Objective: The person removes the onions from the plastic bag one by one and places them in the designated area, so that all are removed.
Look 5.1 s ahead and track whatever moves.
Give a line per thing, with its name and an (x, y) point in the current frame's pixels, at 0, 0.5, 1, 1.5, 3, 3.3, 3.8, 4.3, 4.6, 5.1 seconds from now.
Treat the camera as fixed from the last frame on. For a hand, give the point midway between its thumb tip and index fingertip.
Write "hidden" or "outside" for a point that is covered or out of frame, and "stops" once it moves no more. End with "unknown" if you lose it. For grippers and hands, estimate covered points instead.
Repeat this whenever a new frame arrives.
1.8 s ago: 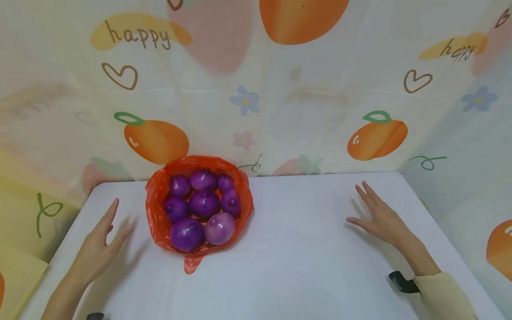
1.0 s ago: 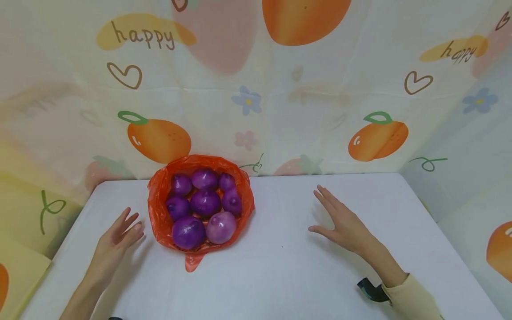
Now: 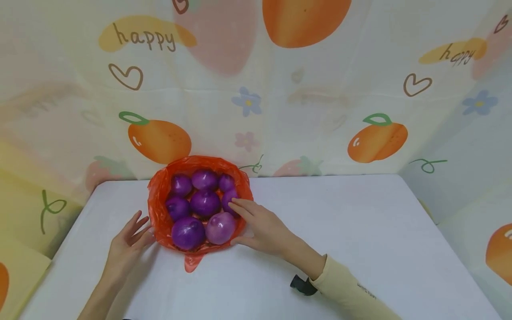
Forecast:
light purple onion: (221, 228) (219, 229) (218, 229) (218, 229) (228, 207) (245, 190) (268, 182) (272, 184) stops
left hand: (144, 217) (149, 218) (154, 219) (156, 222) stops
right hand: (226, 224) (212, 227) (210, 229) (211, 224) (225, 208) (242, 191) (263, 181) (267, 184) (268, 184) (264, 180)

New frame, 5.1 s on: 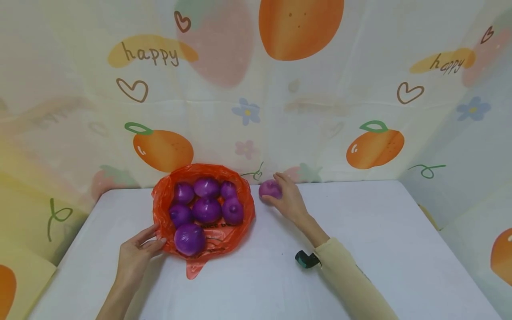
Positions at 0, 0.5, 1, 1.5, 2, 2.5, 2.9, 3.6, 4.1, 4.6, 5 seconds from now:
purple onion: (190, 240) (190, 240) (190, 240) (190, 239) (189, 238) (194, 236) (202, 228) (233, 210) (273, 187) (298, 179) (300, 186)
right hand: (264, 186) (236, 195) (206, 225) (190, 233) (185, 235) (188, 233) (197, 228) (226, 210) (266, 188) (291, 179) (293, 185)

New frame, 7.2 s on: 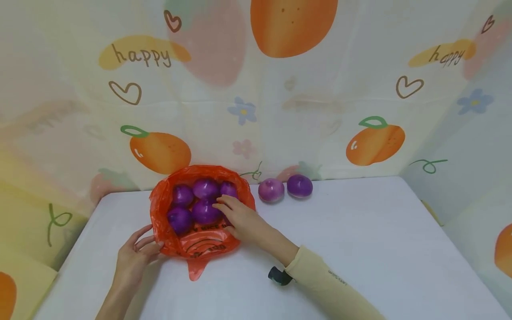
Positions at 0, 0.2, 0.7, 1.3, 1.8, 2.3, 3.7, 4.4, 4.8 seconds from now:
purple onion: hidden hidden (232, 212) (227, 213) (225, 209) (252, 195) (324, 177) (328, 183) (326, 182)
right hand: (215, 216) (217, 216) (227, 210) (222, 212) (220, 209) (247, 197) (317, 177) (323, 183) (322, 181)

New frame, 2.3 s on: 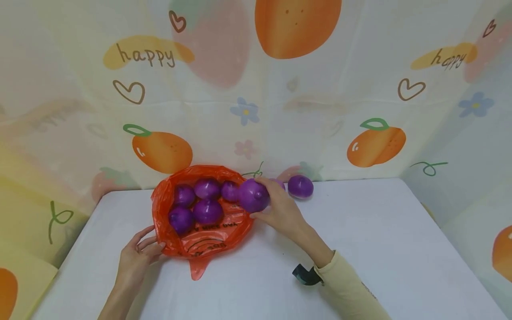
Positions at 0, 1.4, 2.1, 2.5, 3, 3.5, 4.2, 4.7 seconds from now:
purple onion: (254, 196) (325, 178) (328, 184) stops
right hand: (248, 197) (318, 178) (324, 183) (322, 182) (318, 179) (296, 173) (233, 194) (206, 207)

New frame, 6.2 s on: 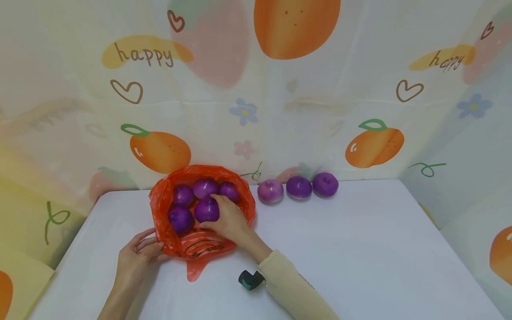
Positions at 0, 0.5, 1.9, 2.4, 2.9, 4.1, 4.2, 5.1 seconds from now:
purple onion: (207, 211) hidden (261, 184) (284, 180) (309, 178) (354, 180) stops

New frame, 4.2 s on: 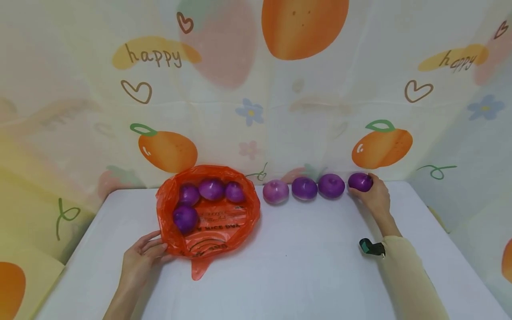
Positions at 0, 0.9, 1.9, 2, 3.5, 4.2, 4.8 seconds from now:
purple onion: (186, 219) (186, 219) (186, 219) (186, 219) (183, 219) (186, 216) (203, 201)
right hand: (355, 182) (356, 180) (273, 183) (267, 185) (178, 218) (184, 215) (200, 202)

